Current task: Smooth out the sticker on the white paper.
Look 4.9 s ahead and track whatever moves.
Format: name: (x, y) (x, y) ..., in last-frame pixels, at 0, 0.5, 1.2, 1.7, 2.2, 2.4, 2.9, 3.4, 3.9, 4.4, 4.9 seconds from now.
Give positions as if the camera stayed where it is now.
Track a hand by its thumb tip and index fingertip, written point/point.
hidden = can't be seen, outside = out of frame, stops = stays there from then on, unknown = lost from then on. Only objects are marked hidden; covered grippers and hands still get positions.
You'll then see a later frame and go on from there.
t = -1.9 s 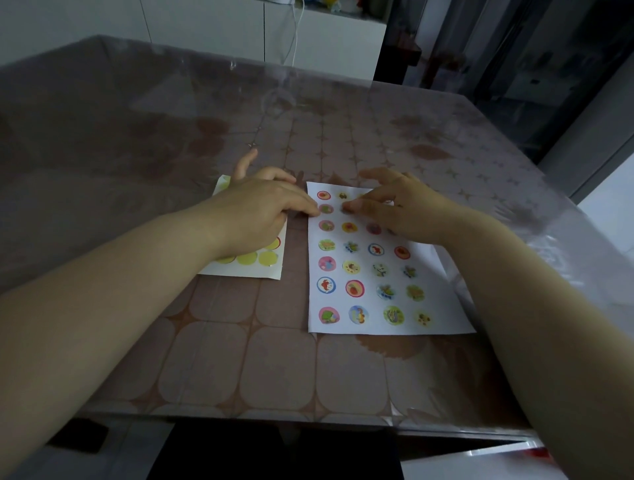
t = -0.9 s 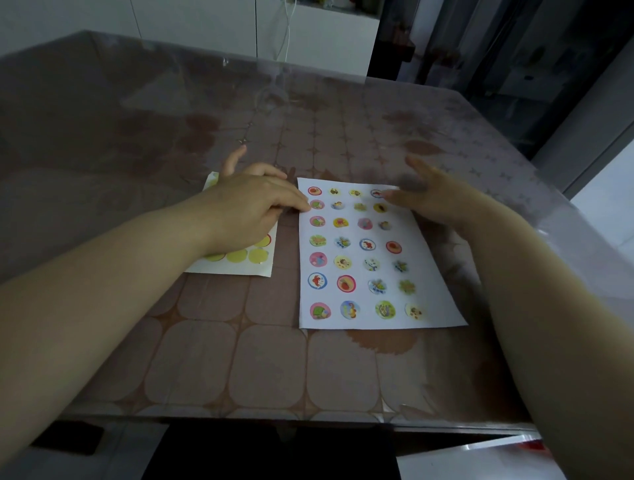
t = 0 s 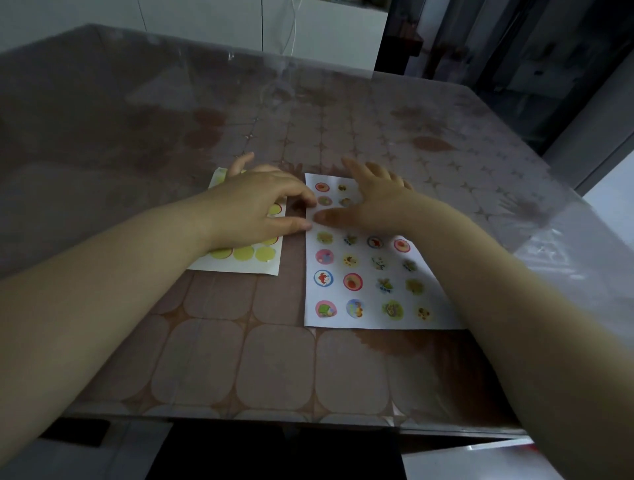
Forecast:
white paper with colorful round stickers: (371, 245) (376, 244) (365, 260) stops
left hand: (312, 219)/(318, 198) (311, 220)/(320, 199) (313, 237)/(317, 211) (315, 238)/(315, 212) (315, 237)/(318, 207) (315, 237)/(317, 208) (315, 226)/(324, 192) (320, 228)/(325, 203) stops
right hand: (315, 211)/(342, 152) (345, 209)/(375, 159) (365, 213)/(379, 164) (362, 214)/(381, 160) (384, 204)/(407, 145) (378, 229)/(401, 161) (307, 239)/(323, 164) (320, 223)/(343, 150) (336, 241)/(351, 168) (359, 258)/(370, 170) (385, 252)/(388, 178)

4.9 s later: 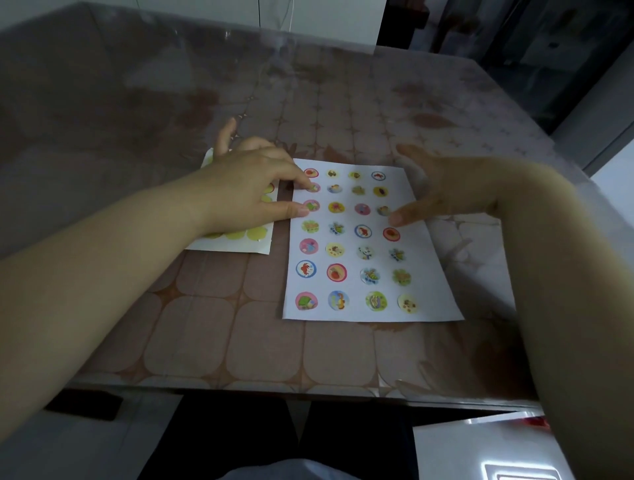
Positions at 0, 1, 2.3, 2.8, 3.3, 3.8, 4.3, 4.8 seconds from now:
left hand: (309, 205)/(317, 182) (312, 199)/(315, 177) (313, 200)/(315, 178) (311, 201)/(314, 178) (312, 201)/(315, 179) (315, 199)/(315, 175) stops
right hand: (377, 229)/(385, 156) (302, 228)/(318, 135) (348, 236)/(342, 156) (354, 261)/(346, 162) (385, 254)/(376, 160) (366, 210)/(371, 131) (294, 272)/(306, 155) (330, 276)/(327, 162)

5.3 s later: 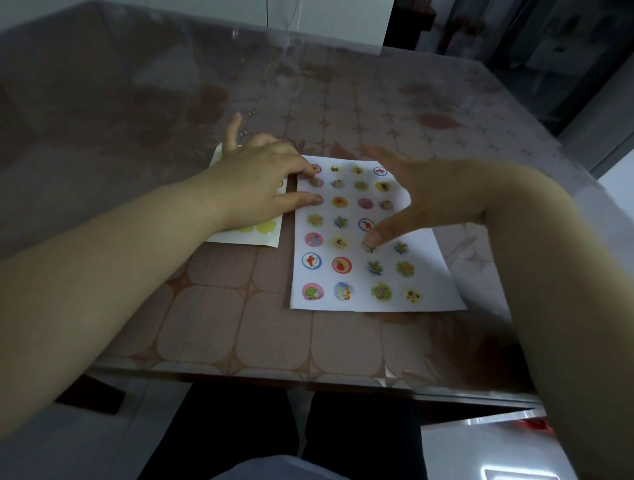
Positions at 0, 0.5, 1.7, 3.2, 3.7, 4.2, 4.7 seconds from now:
right hand: (365, 250)/(352, 151) (365, 273)/(345, 164) (302, 315)/(287, 177) (371, 288)/(367, 177) (399, 282)/(377, 168) (401, 294)/(380, 177) (409, 247)/(394, 171)

